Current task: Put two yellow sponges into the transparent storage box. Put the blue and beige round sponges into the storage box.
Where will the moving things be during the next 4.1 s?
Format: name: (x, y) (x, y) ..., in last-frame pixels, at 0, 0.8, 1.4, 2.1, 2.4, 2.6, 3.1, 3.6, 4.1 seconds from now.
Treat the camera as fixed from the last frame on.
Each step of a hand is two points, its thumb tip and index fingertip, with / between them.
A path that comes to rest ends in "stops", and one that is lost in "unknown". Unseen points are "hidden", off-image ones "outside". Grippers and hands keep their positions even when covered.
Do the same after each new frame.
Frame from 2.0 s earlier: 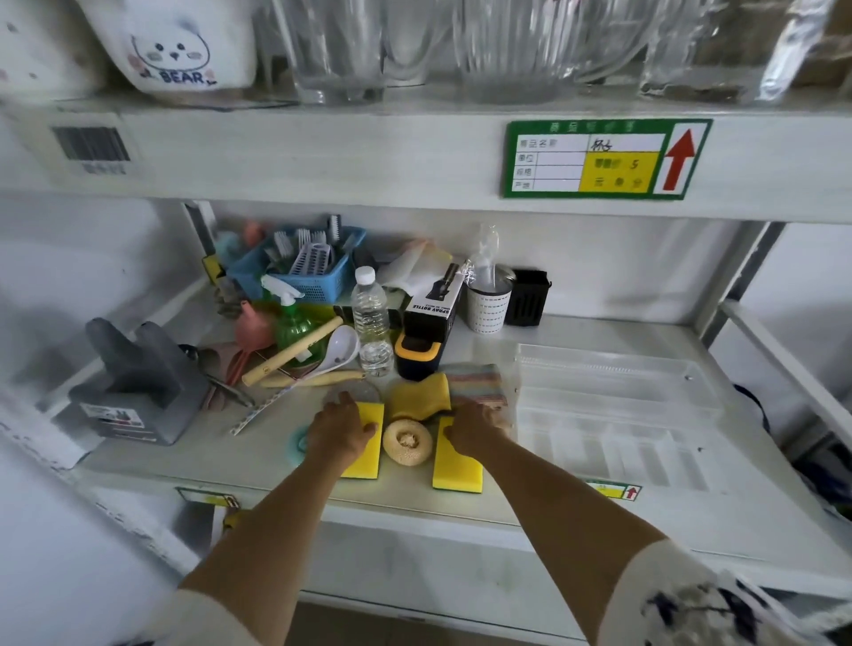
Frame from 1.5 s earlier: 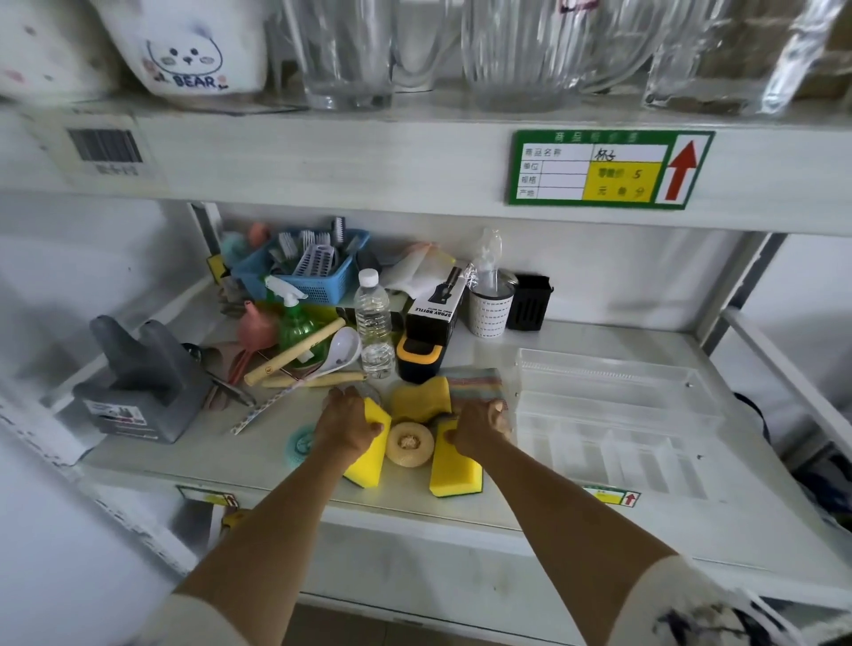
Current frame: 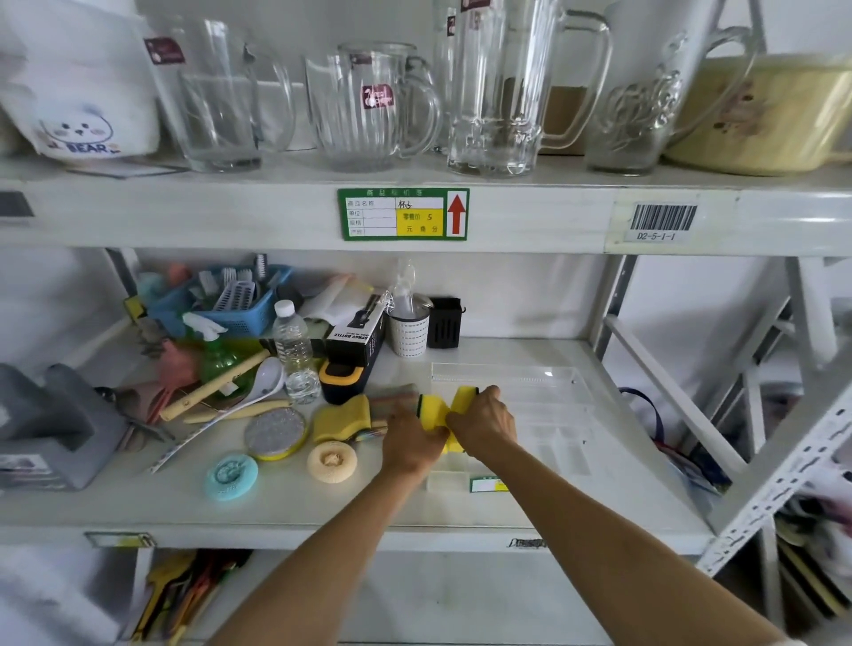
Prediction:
yellow rectangular sponge with green backing: (430, 414) (439, 446) stops
yellow rectangular sponge with green backing: (461, 413) (456, 450) (456, 440) stops
blue round sponge: (230, 476) (230, 476) (230, 476) (237, 476) (260, 459) (304, 419) (466, 390) (507, 433) (509, 442)
beige round sponge: (332, 461) (332, 461) (332, 461) (322, 461) (324, 442) (347, 411) (505, 394) (538, 441) (534, 449)
left hand: (444, 426)/(433, 429) (451, 465)/(431, 452) (324, 433)/(321, 439) (241, 470)/(207, 469) (265, 453)/(239, 448) (312, 412)/(291, 405) (465, 385)/(459, 364) (492, 427)/(495, 406) (503, 443)/(504, 424)
right hand: (453, 422)/(477, 408) (459, 429)/(461, 439) (356, 423)/(362, 415) (325, 461)/(349, 442) (325, 445)/(346, 422) (348, 404)/(364, 394) (513, 384)/(524, 387) (548, 433)/(553, 428) (533, 431)/(545, 429)

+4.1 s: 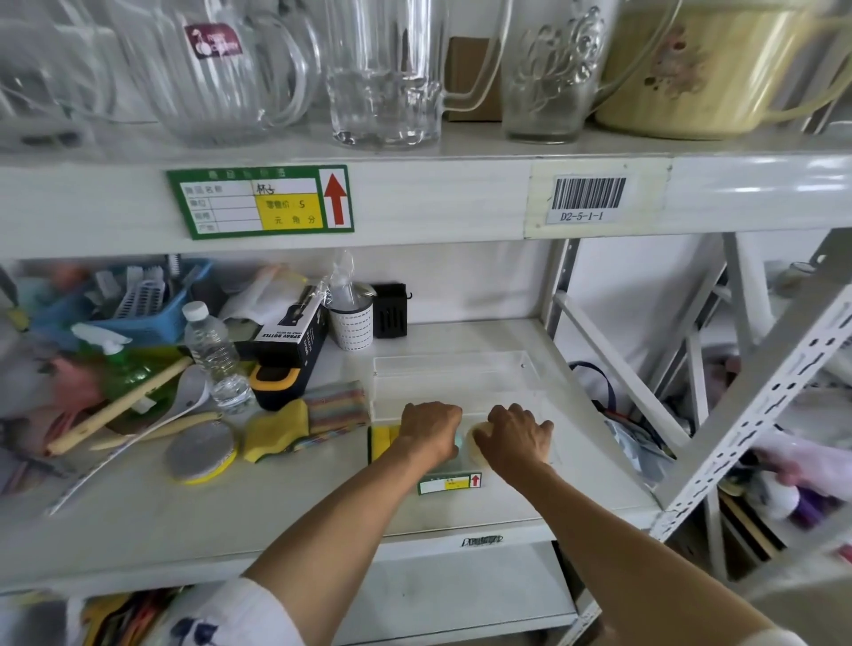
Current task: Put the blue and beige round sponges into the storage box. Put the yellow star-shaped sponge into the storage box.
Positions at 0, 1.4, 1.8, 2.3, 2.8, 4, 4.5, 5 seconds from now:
blue round sponge: (457, 438) hidden hidden (440, 454) stops
beige round sponge: (482, 444) (500, 442) stops
yellow wavy star-shaped sponge: (276, 430) (276, 430) (276, 430) (273, 427) (264, 421) (536, 383) (540, 417) (531, 436)
left hand: (449, 440)/(450, 419) (177, 442)/(183, 440) (172, 444)/(168, 439) (263, 440)/(258, 422) (257, 419)/(255, 421) (522, 388)/(525, 386) (536, 407)/(530, 399) (519, 409)/(516, 397)
right hand: (480, 424)/(494, 419) (315, 391)/(322, 383) (305, 392)/(314, 383) (295, 413)/(305, 404) (258, 414)/(289, 397) (542, 357)/(540, 372) (551, 382)/(549, 403) (541, 382)/(547, 380)

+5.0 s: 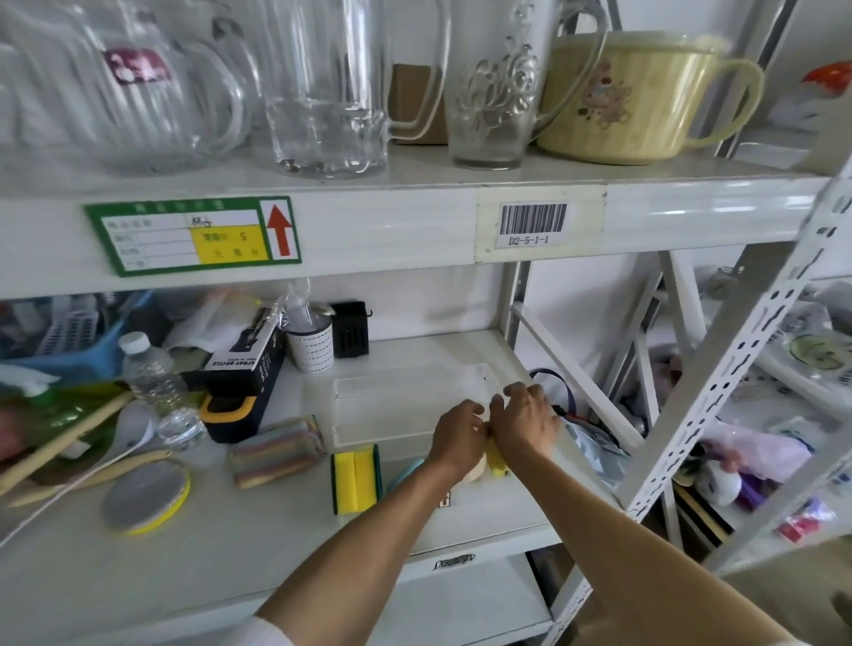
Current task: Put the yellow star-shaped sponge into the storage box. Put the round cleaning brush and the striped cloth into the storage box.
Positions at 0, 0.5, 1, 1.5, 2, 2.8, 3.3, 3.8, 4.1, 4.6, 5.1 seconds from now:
round silver and yellow scrubber: (146, 495) (146, 495) (146, 495) (154, 494) (156, 492) (322, 367) (373, 385) (368, 385) (366, 385) (361, 387) (359, 390)
rainbow striped cloth: (276, 450) (276, 450) (276, 450) (265, 458) (263, 465) (396, 359) (430, 385) (435, 381) (433, 378) (441, 381) (441, 381)
left hand: (482, 423)/(480, 411) (320, 395)/(326, 387) (158, 479)/(152, 472) (152, 490)/(128, 473) (161, 498)/(123, 479) (314, 376)/(304, 350) (361, 386)/(367, 360) (353, 381)/(343, 352) (350, 380)/(351, 355) (338, 410)/(341, 390) (312, 461)/(316, 442)
right hand: (502, 395)/(509, 393) (346, 381)/(344, 380) (236, 450)/(266, 417) (234, 456)/(260, 427) (264, 469)/(267, 425) (391, 353)/(411, 339) (431, 387)/(434, 365) (434, 383)/(434, 347) (417, 382)/(415, 351) (382, 413)/(372, 393) (391, 449)/(381, 434)

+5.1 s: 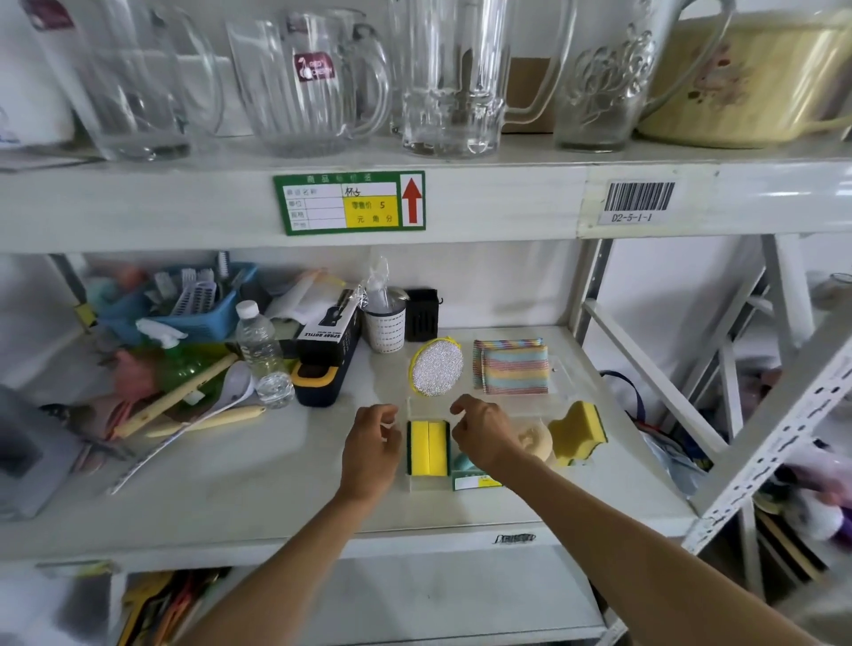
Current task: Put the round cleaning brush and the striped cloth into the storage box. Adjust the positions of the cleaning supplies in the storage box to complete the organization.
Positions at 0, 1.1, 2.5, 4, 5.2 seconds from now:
yellow rectangular sponge with green backing: (418, 448) (423, 436) (419, 434) (426, 422) (426, 422)
yellow rectangular sponge with green backing: (438, 448) (442, 436) (436, 434) (443, 424) (443, 424)
left hand: (391, 425)/(395, 409) (421, 421)/(415, 411) (414, 419)/(415, 402) (490, 435)/(496, 415) (467, 426)/(471, 420)
right hand: (463, 423)/(453, 409) (457, 412)/(457, 427) (449, 416)/(444, 415) (542, 422)/(540, 410) (540, 426)/(538, 414)

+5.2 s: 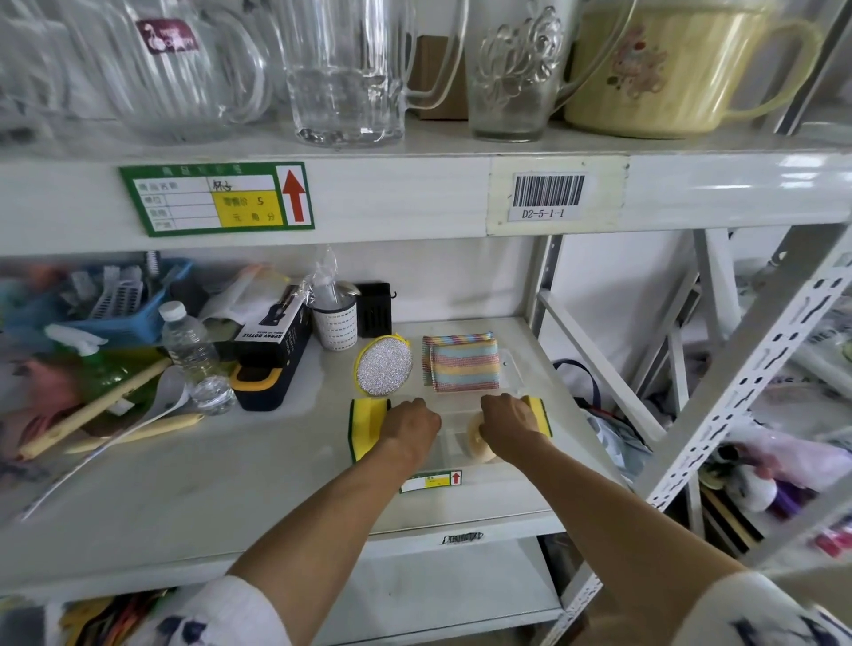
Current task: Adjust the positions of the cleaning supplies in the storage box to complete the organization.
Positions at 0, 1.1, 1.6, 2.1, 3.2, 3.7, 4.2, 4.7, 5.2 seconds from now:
yellow wavy star-shaped sponge: (538, 417) (538, 417) (538, 417) (538, 417) (528, 437) (520, 427) stops
left hand: (413, 426)/(418, 420) (408, 434)/(410, 420) (405, 450)/(406, 426) (416, 450)/(415, 415) (523, 420)/(524, 421) (476, 383)/(483, 368) (369, 366)/(350, 349) (354, 369)/(363, 371) (363, 359)/(363, 352)
right hand: (487, 422)/(486, 410) (488, 426)/(489, 413) (487, 426)/(488, 410) (485, 422)/(489, 409) (529, 407)/(533, 415) (492, 368)/(499, 365) (405, 349)/(411, 324) (408, 351)/(406, 349) (413, 351)/(413, 356)

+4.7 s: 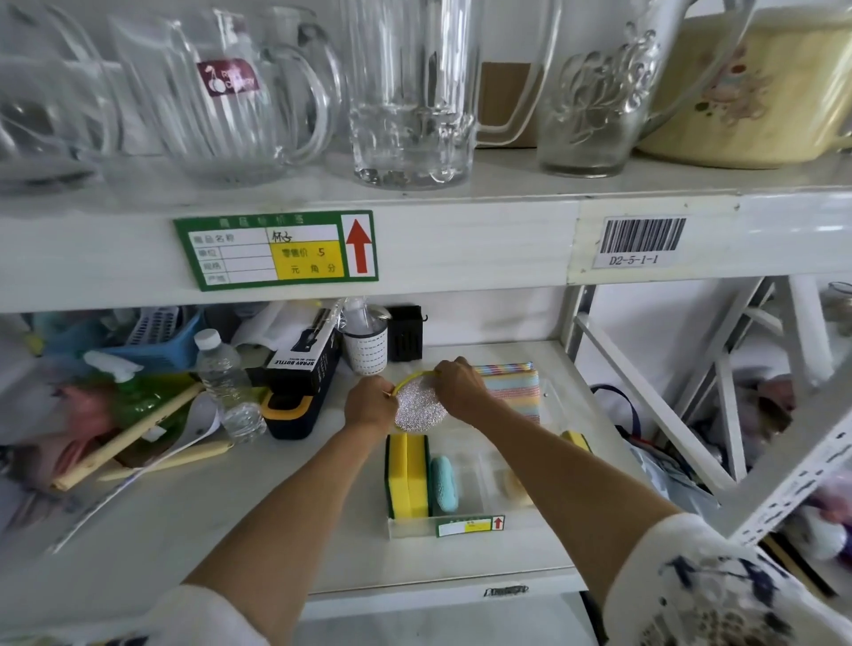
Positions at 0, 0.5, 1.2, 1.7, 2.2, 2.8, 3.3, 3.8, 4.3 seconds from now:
left hand: (388, 401)/(398, 403) (397, 390)/(397, 381) (416, 369)/(415, 358) (466, 389)/(463, 381) (475, 394)/(473, 385) (474, 388)/(468, 370) (449, 362)/(451, 346) (374, 439)/(379, 452) (383, 445)/(384, 462)
right hand: (444, 382)/(442, 379) (450, 382)/(448, 386) (473, 361)/(465, 350) (539, 377)/(535, 375) (540, 387)/(538, 381) (545, 390)/(542, 384) (565, 378)/(562, 370) (577, 423)/(574, 433) (568, 424)/(568, 431)

